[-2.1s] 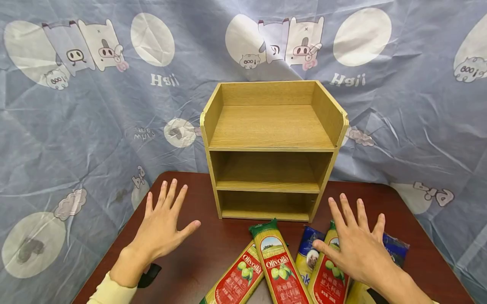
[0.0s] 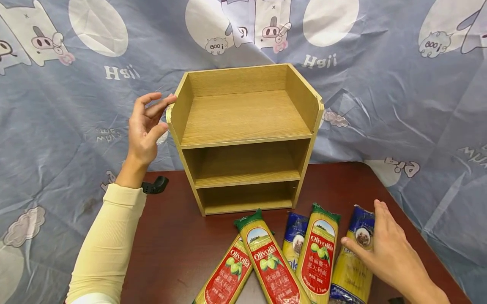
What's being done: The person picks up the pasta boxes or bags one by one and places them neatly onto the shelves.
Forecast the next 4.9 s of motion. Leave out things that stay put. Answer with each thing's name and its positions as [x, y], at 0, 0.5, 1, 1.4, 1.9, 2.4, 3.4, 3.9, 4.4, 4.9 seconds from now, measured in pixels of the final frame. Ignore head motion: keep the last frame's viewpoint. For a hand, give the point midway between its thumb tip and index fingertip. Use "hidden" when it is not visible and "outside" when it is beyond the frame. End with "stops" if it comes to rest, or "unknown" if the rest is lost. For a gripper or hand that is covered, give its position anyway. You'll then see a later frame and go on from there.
blue and yellow Ankara spaghetti bag: [356, 256] [356, 256] [356, 256] [356, 256] [355, 254] [354, 253] [351, 254] [355, 253] [361, 250] [363, 243]
right hand: [367, 220] [372, 225] [383, 249] [375, 256] [366, 261] [360, 264] [357, 258] [362, 255] [367, 253] [370, 251]

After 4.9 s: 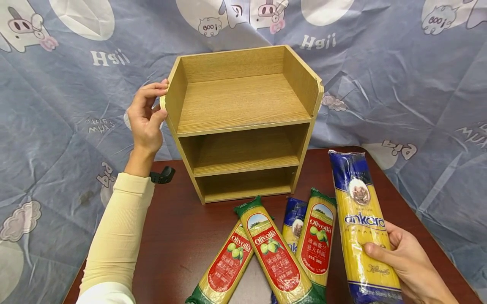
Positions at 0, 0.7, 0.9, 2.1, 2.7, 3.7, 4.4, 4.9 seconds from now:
blue and yellow Ankara spaghetti bag: [364, 228] [354, 218] [345, 212] [306, 161] [301, 141] [300, 139] [298, 139] [295, 126]
right hand: [369, 234] [356, 221] [346, 218] [308, 170] [303, 150] [315, 150] [317, 162] [311, 143]

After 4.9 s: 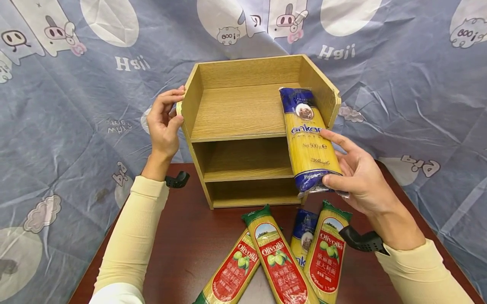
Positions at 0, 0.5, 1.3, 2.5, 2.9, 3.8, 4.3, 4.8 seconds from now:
blue and yellow Ankara spaghetti bag: [310, 137] [305, 120] [300, 107] stops
green and red Olivoila spaghetti bag: [327, 254] [327, 254] [327, 254] [327, 254] [327, 254] [327, 254] [329, 255] [344, 260]
right hand: [327, 154] [324, 135] [318, 122] [334, 143] [350, 171] [319, 231] [313, 237] [329, 242]

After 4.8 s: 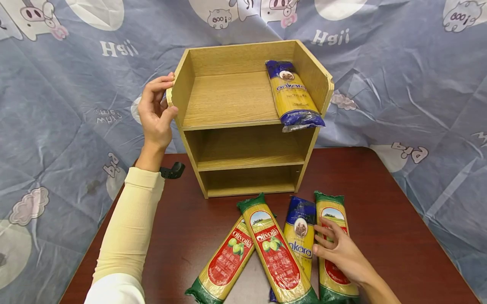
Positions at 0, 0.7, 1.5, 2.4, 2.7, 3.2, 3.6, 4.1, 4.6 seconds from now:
blue and yellow Ankara spaghetti bag: [298, 247] [298, 247] [296, 247] [288, 249] [288, 249] [292, 248] [297, 247] [312, 238] [325, 230]
green and red Olivoila spaghetti bag: [335, 245] [344, 244] [343, 252] stops
right hand: [321, 229] [325, 241] [313, 243] [296, 256] [297, 257] [300, 255] [305, 249] [321, 236] [335, 221]

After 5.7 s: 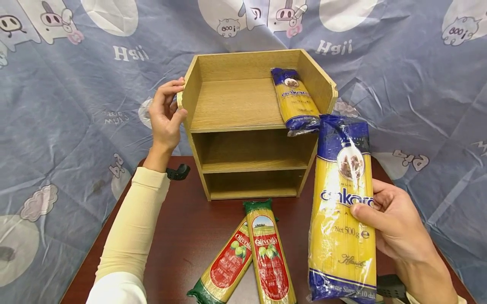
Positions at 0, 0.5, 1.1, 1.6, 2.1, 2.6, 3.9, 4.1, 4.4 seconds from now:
blue and yellow Ankara spaghetti bag: [345, 207] [300, 192] [268, 167] [266, 149] [263, 134] [256, 135] stops
right hand: [352, 196] [305, 178] [275, 156] [272, 135] [273, 119] [270, 128] [269, 135] [270, 142] [272, 148]

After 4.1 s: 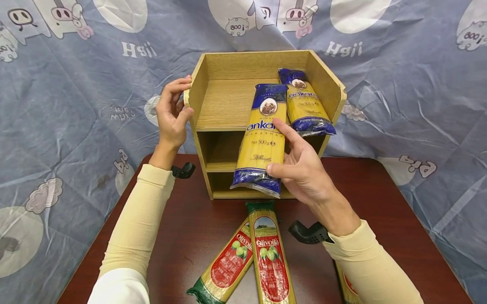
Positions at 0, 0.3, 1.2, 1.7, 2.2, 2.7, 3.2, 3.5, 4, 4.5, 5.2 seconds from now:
blue and yellow Ankara spaghetti bag: [263, 136] [263, 136] [263, 120] [266, 114] [266, 115] [267, 116] [267, 113] [268, 107] [269, 101] stops
right hand: [277, 143] [279, 149] [281, 130] [281, 124] [285, 145] [277, 167] [263, 155] [268, 144] [269, 134] [269, 133] [281, 158]

